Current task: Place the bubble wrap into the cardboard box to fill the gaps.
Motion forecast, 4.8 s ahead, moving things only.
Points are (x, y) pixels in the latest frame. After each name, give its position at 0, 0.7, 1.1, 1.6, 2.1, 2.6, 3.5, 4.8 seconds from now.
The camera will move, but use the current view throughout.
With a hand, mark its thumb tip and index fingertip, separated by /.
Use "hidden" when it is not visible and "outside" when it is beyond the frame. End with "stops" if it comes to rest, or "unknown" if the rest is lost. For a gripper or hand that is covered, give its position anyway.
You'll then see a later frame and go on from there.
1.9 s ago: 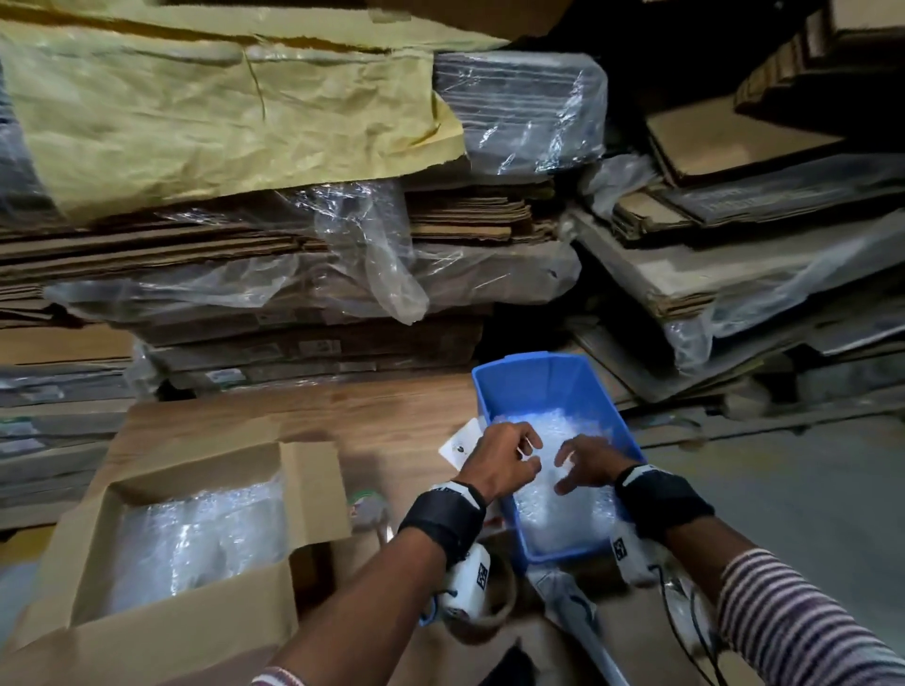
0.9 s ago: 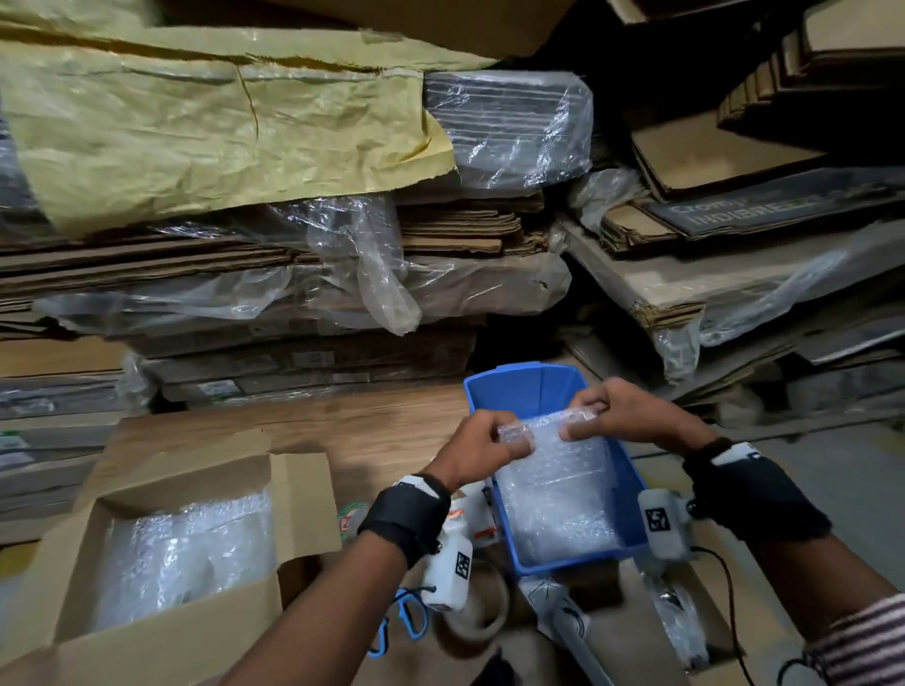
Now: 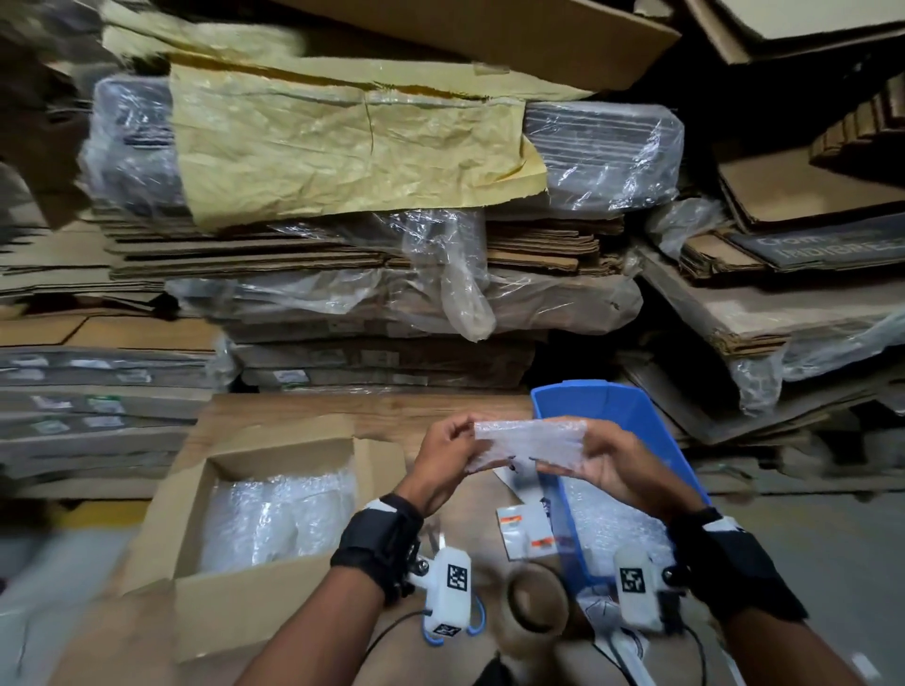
small bubble wrap sheet: (529, 444) (457, 467) (402, 463) (316, 489) (266, 483) (217, 532) (234, 520) (241, 520)
left hand: (488, 444)/(498, 433) (446, 481)/(448, 449) (396, 476)/(392, 444) (290, 499)/(299, 483) (238, 521)/(232, 502) (291, 532)/(301, 541) (269, 550)/(255, 534) (182, 558)/(188, 545)
right hand: (568, 440)/(534, 433) (453, 457)/(460, 411) (411, 461)/(407, 442) (338, 467)/(314, 472) (262, 491)/(242, 443) (222, 514)/(197, 522) (252, 518)/(244, 495) (231, 536)/(248, 496)

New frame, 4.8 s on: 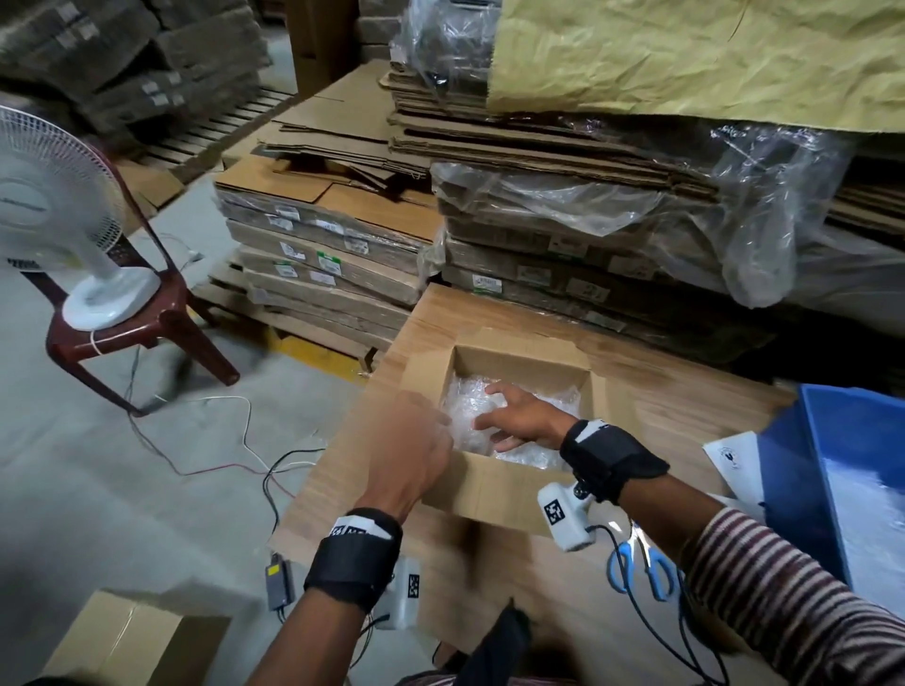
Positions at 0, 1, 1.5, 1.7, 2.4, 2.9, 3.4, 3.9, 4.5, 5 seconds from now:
small bubble wrap sheet: (471, 410) (467, 420) (464, 421) (473, 420) (500, 427) (463, 420) stops
bunch of bubble wrap sheets: hidden hidden hidden hidden hidden (858, 553) (858, 553) (858, 553) outside outside
left hand: (444, 429)/(445, 419) (454, 435)/(452, 410) (458, 427)/(468, 399) (465, 428)/(480, 397) (519, 410)/(522, 393) (782, 484)/(796, 471) (885, 543)/(901, 528) (865, 535)/(888, 523) (856, 518)/outside outside
right hand: (473, 424)/(482, 392) (477, 445)/(483, 409) (473, 422)/(464, 403) (477, 431)/(474, 404) (606, 404)/(598, 393) (850, 496)/(841, 493) (862, 574)/(881, 537) (875, 575)/(895, 537) outside outside

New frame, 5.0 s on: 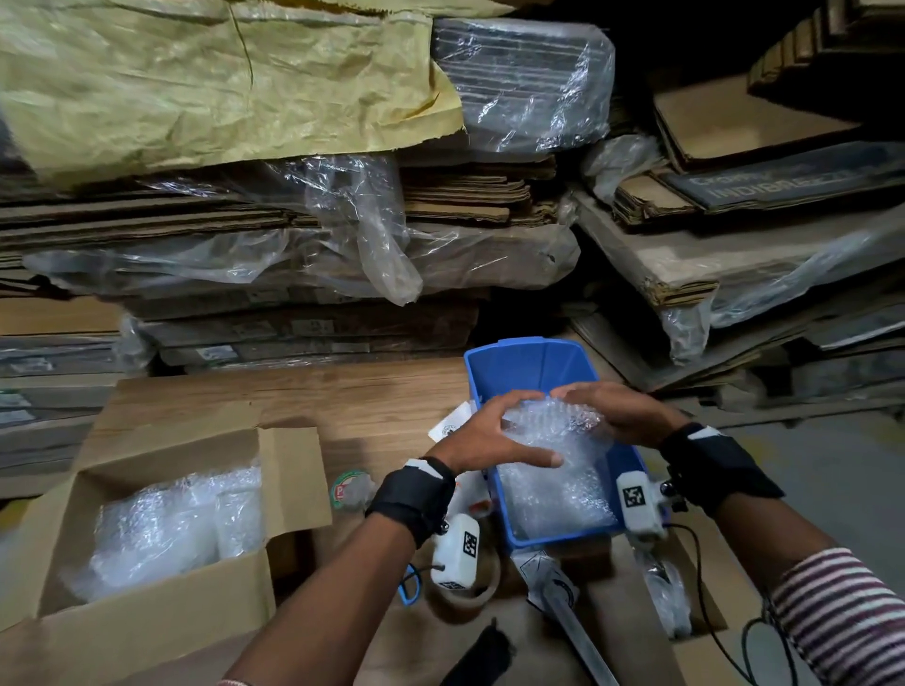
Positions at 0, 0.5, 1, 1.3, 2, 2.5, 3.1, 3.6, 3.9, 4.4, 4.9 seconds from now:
bunch of bubble wrap sheets: (552, 450) (509, 415) (481, 394) (476, 387) (512, 379) (497, 390) (476, 375) (468, 378) (469, 382) (452, 349) (476, 388)
left hand: (554, 453)/(546, 397) (482, 362)/(483, 389) (457, 358)/(466, 375) (454, 347)/(449, 381) (460, 338)/(472, 340) (470, 347)/(470, 360) (456, 326)/(452, 338) (444, 341)/(440, 358) (445, 342)/(447, 352) (419, 311)/(437, 310) (454, 325)/(471, 322)
right hand: (555, 398)/(549, 408) (553, 423)/(559, 424) (540, 443)/(565, 393) (547, 422)/(545, 415) (527, 347)/(520, 332) (526, 327)/(524, 343) (534, 461)/(561, 413) (543, 432)/(564, 422) (541, 413)/(557, 396) (585, 373)/(572, 375) (489, 327)/(478, 319)

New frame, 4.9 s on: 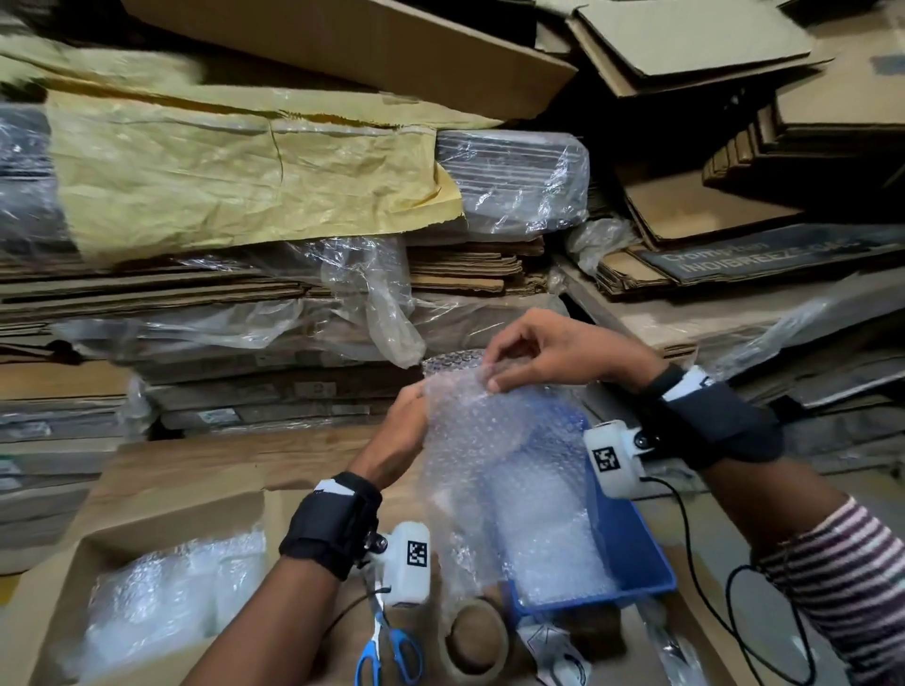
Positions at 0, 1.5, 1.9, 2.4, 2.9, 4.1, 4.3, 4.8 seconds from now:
bunch of bubble wrap sheets: (481, 446) (397, 465) (402, 512) (381, 498) (379, 470) (279, 537) (266, 528) (225, 530)
left hand: (459, 386)/(474, 383) (383, 421)/(354, 393) (406, 495)/(411, 420) (346, 481)/(346, 466) (326, 462)/(322, 452) (240, 523)/(258, 485) (255, 543)/(270, 498) (221, 541)/(203, 495)
right hand: (493, 388)/(482, 380) (406, 479)/(401, 445) (394, 499)/(407, 498) (410, 493)/(409, 474) (410, 469)/(408, 450) (300, 518)/(293, 449) (275, 480)/(279, 426) (214, 513)/(212, 512)

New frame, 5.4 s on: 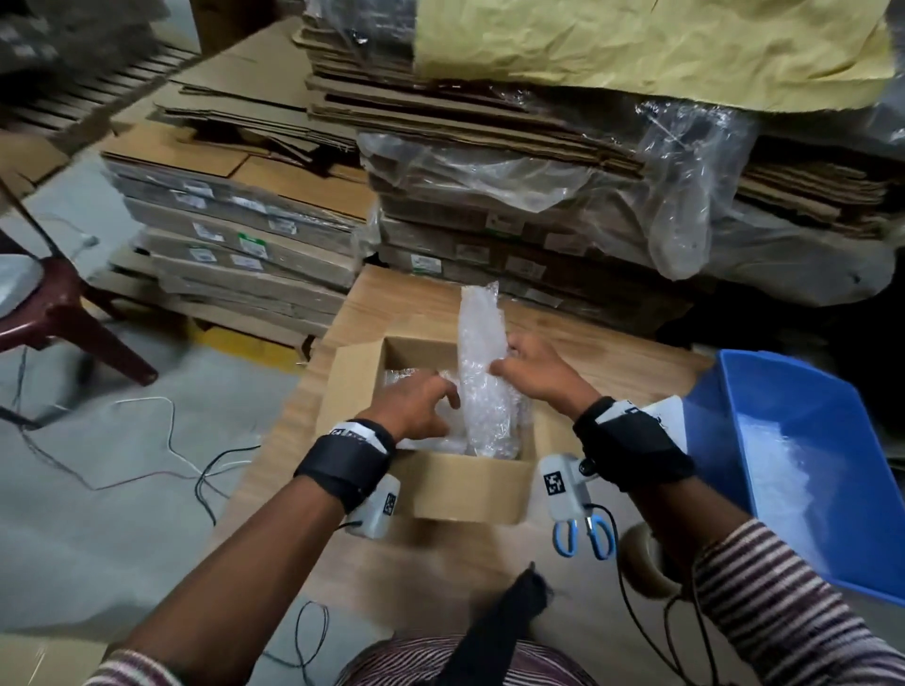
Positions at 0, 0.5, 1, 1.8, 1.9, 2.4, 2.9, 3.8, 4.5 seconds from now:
bunch of bubble wrap sheets: (485, 373) (484, 382) (456, 388) (435, 394) (432, 396) (434, 384) (440, 380) (428, 397) (440, 386)
left hand: (449, 430)/(456, 403) (469, 426)/(456, 395) (414, 421)/(432, 383) (400, 414)/(407, 392) (403, 407)/(406, 390) (386, 393)/(406, 379) (382, 401)/(415, 377) (366, 436)/(406, 396) (453, 425)/(457, 378)
right hand: (491, 368)/(485, 360) (492, 385)/(492, 383) (459, 398)/(464, 390) (453, 419)/(472, 370) (440, 423)/(463, 372) (397, 443)/(413, 436) (393, 421)/(391, 430) (417, 402)/(419, 386) (462, 390)/(454, 374)

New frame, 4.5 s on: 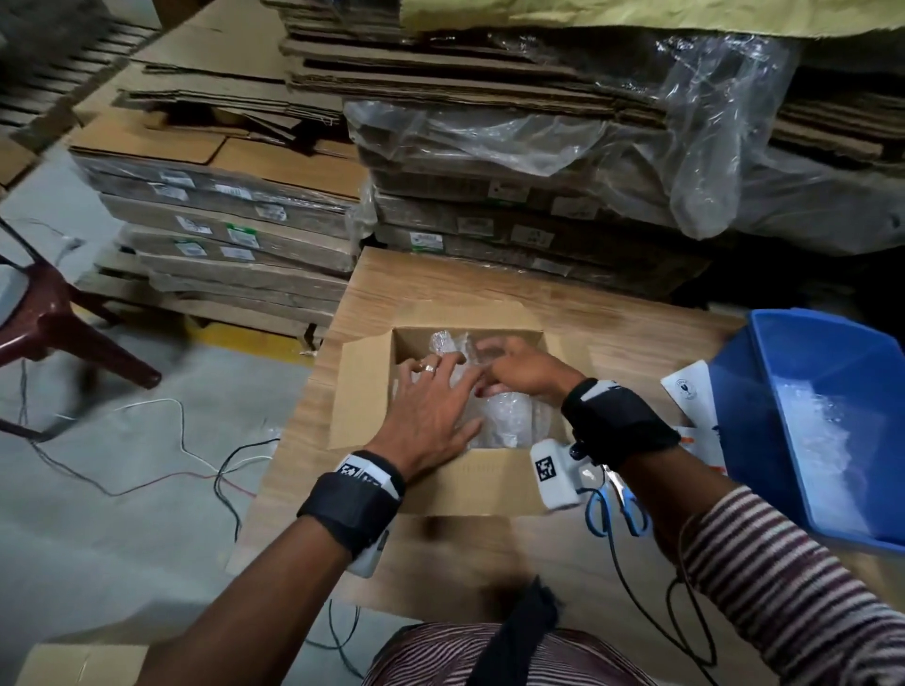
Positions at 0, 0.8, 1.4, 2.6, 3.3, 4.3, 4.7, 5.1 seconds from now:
bunch of bubble wrap sheets: (460, 375) (480, 387) (482, 392) (462, 383) stops
clear bubble wrap sheet: (820, 453) (820, 453) (820, 453) (820, 453) (838, 465) (898, 429) (779, 398) (724, 387)
left hand: (478, 415)/(478, 365) (472, 413)/(482, 375) (467, 409)/(477, 375) (825, 421)/(830, 403) (818, 430)/(828, 401) (838, 423)/(849, 407) (753, 374)/(759, 356) (715, 375)/(680, 287)
right hand: (485, 378)/(473, 360) (512, 401)/(503, 379) (503, 404)/(508, 377) (807, 457)/(813, 436) (830, 467)/(814, 461) outside (775, 414)/(769, 354) (733, 381)/(717, 368)

